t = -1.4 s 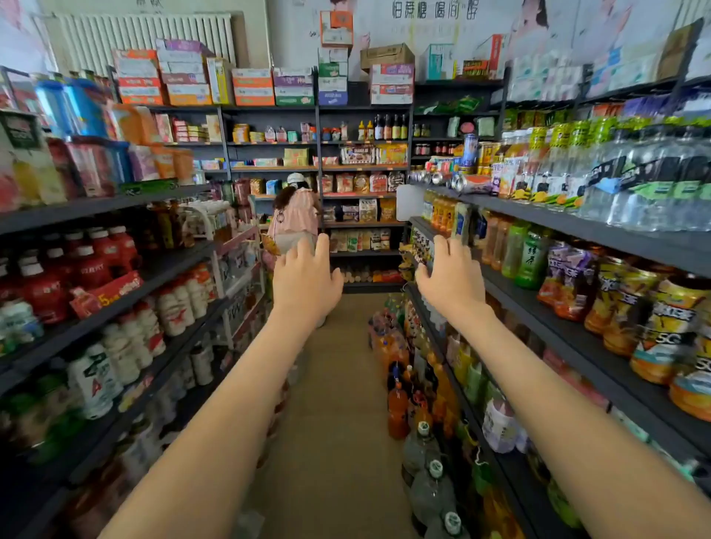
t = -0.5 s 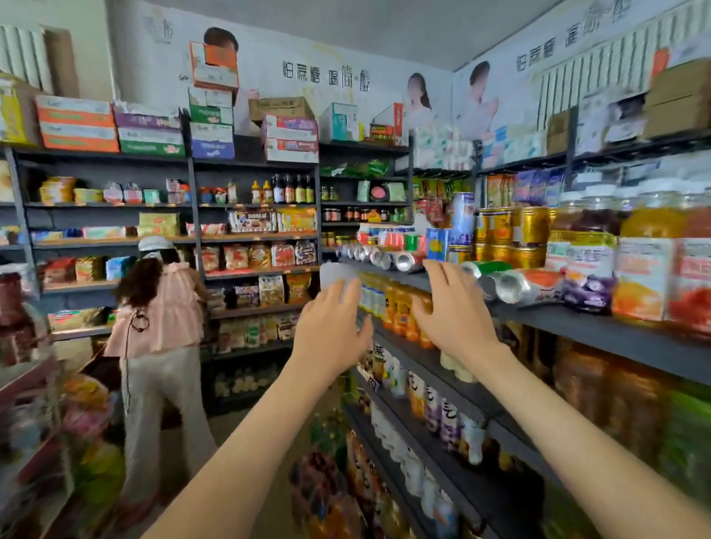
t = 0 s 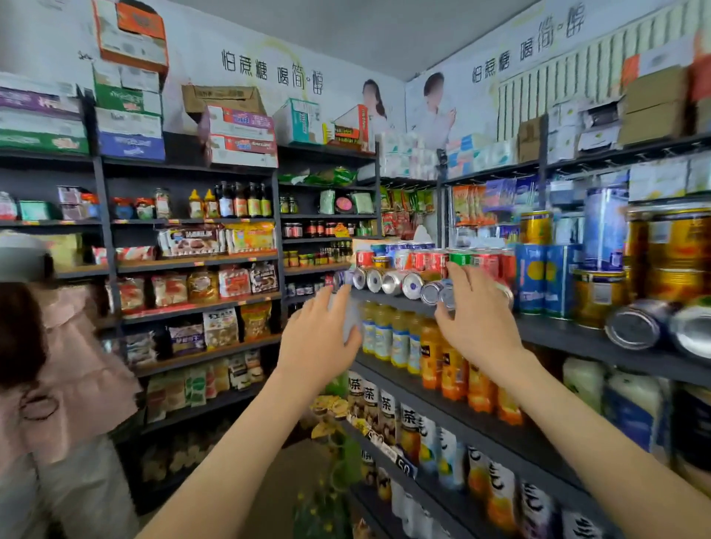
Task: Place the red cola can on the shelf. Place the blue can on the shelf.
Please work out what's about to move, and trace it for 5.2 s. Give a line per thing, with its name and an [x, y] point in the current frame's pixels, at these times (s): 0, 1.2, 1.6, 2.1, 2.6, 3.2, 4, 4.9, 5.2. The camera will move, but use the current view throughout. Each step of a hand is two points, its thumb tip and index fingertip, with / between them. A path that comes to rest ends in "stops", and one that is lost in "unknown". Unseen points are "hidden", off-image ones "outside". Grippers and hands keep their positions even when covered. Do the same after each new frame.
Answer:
red cola can: hidden [363, 263] [363, 263] [363, 263] [358, 265] [341, 245] [346, 261] [330, 254] [330, 254]
left hand: [359, 317]/[347, 276] [324, 272]/[327, 260] [332, 264]/[334, 253] [341, 259]/[346, 248] [351, 264]/[357, 255] [344, 252]/[354, 254] [359, 258]/[366, 250] [358, 269]/[358, 276] [358, 273]/[354, 277]
right hand: [439, 299]/[450, 257] [346, 263]/[352, 244] [350, 254]/[354, 237] [349, 249]/[364, 239] [353, 257]/[371, 247] [345, 237]/[353, 239] [355, 259]/[361, 253] [358, 257]/[362, 256] [365, 261]/[369, 262]

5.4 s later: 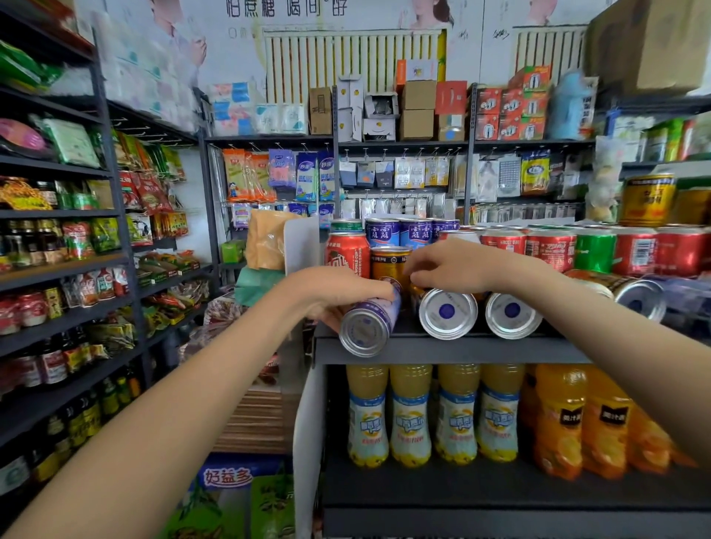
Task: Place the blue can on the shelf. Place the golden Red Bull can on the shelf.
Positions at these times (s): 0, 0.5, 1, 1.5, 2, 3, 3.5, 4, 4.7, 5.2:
blue almond drink can: [371, 319] [349, 257] [355, 278] stops
golden Red Bull can: [390, 268] [390, 268] [390, 268] [390, 268] [393, 280] [407, 178] [394, 170] [390, 195] [372, 171] [376, 177]
golden Red Bull can: [446, 309] [446, 309] [446, 309] [446, 309] [446, 309] [446, 309] [446, 309] [446, 309] [407, 305] [411, 292]
left hand: [394, 296]/[378, 306] [371, 259]/[339, 230] [370, 278]/[339, 252] [363, 245]/[330, 219] [372, 228]/[371, 219] [380, 172]/[380, 190] [385, 167]/[374, 169] [386, 181]/[367, 178] [361, 155]/[343, 154] [367, 160]/[349, 155]
right hand: [409, 275]/[399, 276] [405, 275]/[399, 271] [392, 266]/[387, 262] [394, 245]/[400, 240] [372, 263]/[398, 253] [421, 162]/[422, 168] [408, 173]/[422, 173] [395, 239]/[412, 229] [384, 276]/[399, 288] [403, 279]/[411, 259]

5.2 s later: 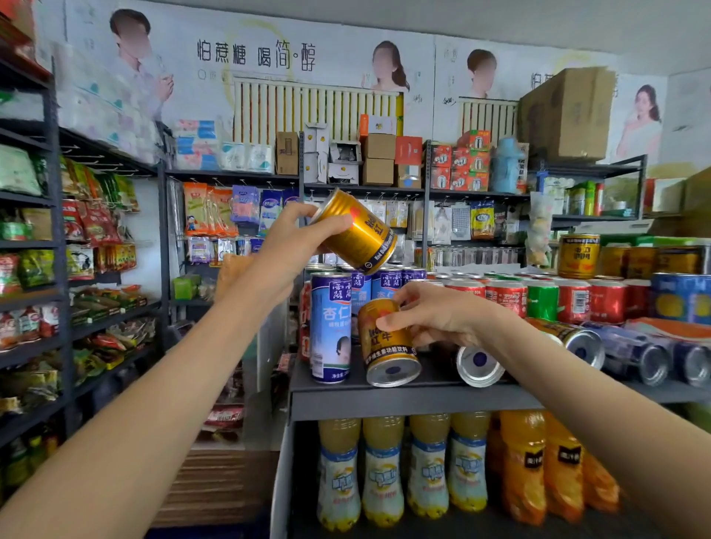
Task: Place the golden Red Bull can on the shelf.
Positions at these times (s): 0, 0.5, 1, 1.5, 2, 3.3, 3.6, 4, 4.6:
blue almond drink can: [330, 328] [330, 328] [330, 328] [330, 328] [330, 328] [333, 324] [334, 321] [334, 326] [368, 323]
golden Red Bull can: [354, 232] [354, 230] [378, 264] [372, 266] [374, 282] [369, 326] [371, 310] stops
golden Red Bull can: [388, 342] [400, 333] [412, 332] [412, 335] [412, 337] [412, 337] [412, 337] [399, 341] [379, 337]
left hand: [348, 218]/[329, 210] [351, 214]/[330, 205] [393, 252]/[371, 236] [382, 254]/[371, 237] [382, 274]/[380, 251] [361, 296]/[361, 272] [359, 294]/[365, 267] [351, 312]/[355, 257] [387, 312]/[379, 252]
right hand: [380, 329]/[386, 308] [393, 338]/[402, 302] [411, 337]/[399, 299] [411, 330]/[399, 305] [386, 249]/[387, 251] [354, 309]/[373, 305] [382, 304]/[382, 297] [386, 328]/[387, 303] [396, 282]/[412, 279]

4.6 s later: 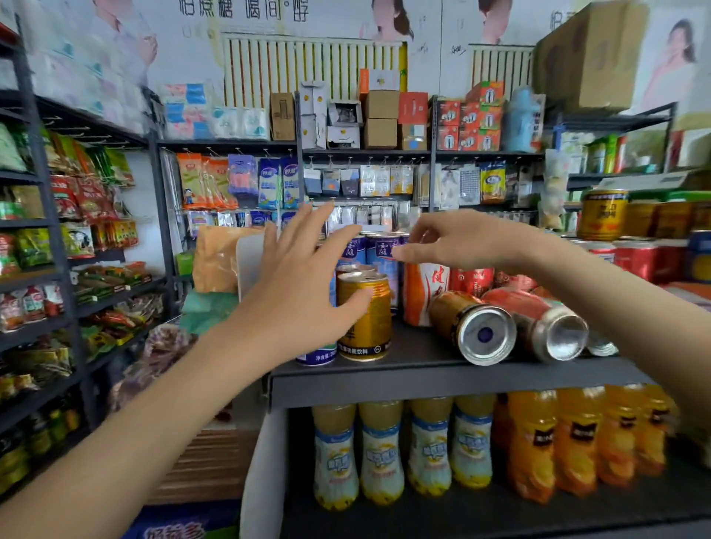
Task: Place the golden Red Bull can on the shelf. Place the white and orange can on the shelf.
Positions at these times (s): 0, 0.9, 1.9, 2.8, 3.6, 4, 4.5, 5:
golden Red Bull can: [472, 327] [473, 330] [437, 276] [426, 310] [429, 313] [419, 319] stops
white and orange can: [535, 323] [535, 323] [539, 326] [520, 328] [500, 299] stops
golden Red Bull can: [598, 339] [598, 339] [598, 339] [598, 339] [598, 339] [598, 339] [598, 339] [584, 322]
left hand: [374, 285]/[365, 215] [486, 287]/[450, 320] [477, 261]/[426, 234] [453, 304]/[420, 258] [463, 268]/[431, 252] [496, 265]/[466, 241] [505, 262]/[479, 245] [529, 276]/[479, 250]
right hand: [387, 249]/[407, 246] [493, 298]/[489, 285] [503, 299]/[502, 294] [478, 314]/[486, 296] [498, 315]/[485, 289] [493, 315]/[483, 275] [497, 315]/[488, 248] [529, 299]/[533, 266]

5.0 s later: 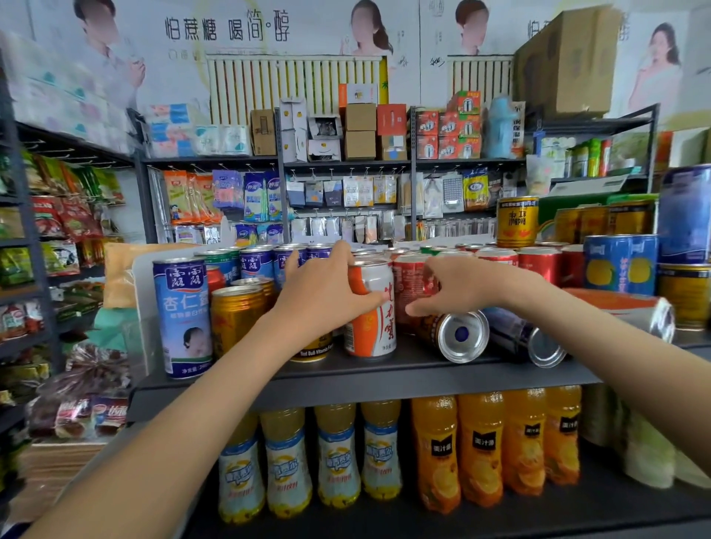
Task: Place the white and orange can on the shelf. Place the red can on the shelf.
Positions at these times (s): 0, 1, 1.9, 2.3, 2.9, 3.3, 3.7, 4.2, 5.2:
white and orange can: [369, 309] [362, 311] [359, 323] stops
golden Red Bull can: [454, 330] [432, 317] stops
red cola can: [413, 287] [413, 287] [416, 269] [420, 239] [415, 160] [415, 178] [410, 215] [412, 254] [415, 277]
left hand: [394, 287]/[355, 261] [381, 284]/[362, 256] [378, 232]/[364, 234] [389, 236]/[379, 229] [401, 148]/[389, 168] [433, 167]/[420, 161] [427, 160]/[400, 188] [391, 262]/[366, 260] [388, 271]/[361, 261]
right hand: [402, 308]/[422, 276] [410, 313]/[429, 275] [397, 278]/[417, 267] [404, 230]/[425, 230] [436, 141]/[418, 151] [411, 191]/[396, 121] [405, 217]/[403, 188] [405, 259]/[407, 243] [428, 283]/[387, 264]

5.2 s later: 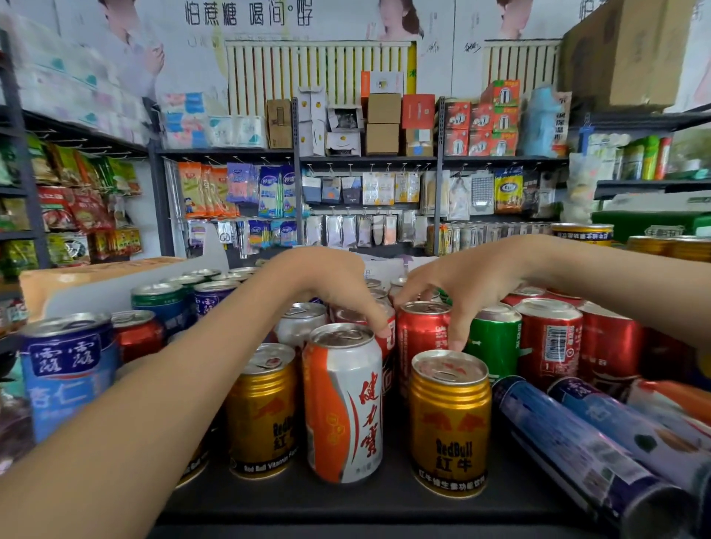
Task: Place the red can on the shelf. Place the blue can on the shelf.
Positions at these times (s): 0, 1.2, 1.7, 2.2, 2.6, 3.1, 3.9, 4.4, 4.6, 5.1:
red cola can: [374, 333] [376, 230] [361, 310] [375, 321] stops
blue almond drink can: [583, 461] [583, 461] [583, 461] [583, 461] [583, 461] [557, 448] [508, 387] [496, 386] stops
left hand: [391, 331]/[353, 312] [358, 265]/[328, 245] [373, 346]/[346, 299] [394, 335]/[373, 291] [523, 378]/[490, 323] [460, 405]/[451, 356] [506, 401]/[469, 306] [521, 348]/[487, 287] [512, 310]/[484, 271] [548, 298]/[495, 273]
right hand: [448, 353]/[392, 313] [391, 211]/[377, 194] [360, 331]/[342, 298] [387, 295]/[378, 270] [524, 336]/[517, 329] [498, 447]/[508, 388] [491, 384]/[502, 347] [557, 340]/[521, 289] [551, 318]/[512, 278] [497, 322]/[473, 293]

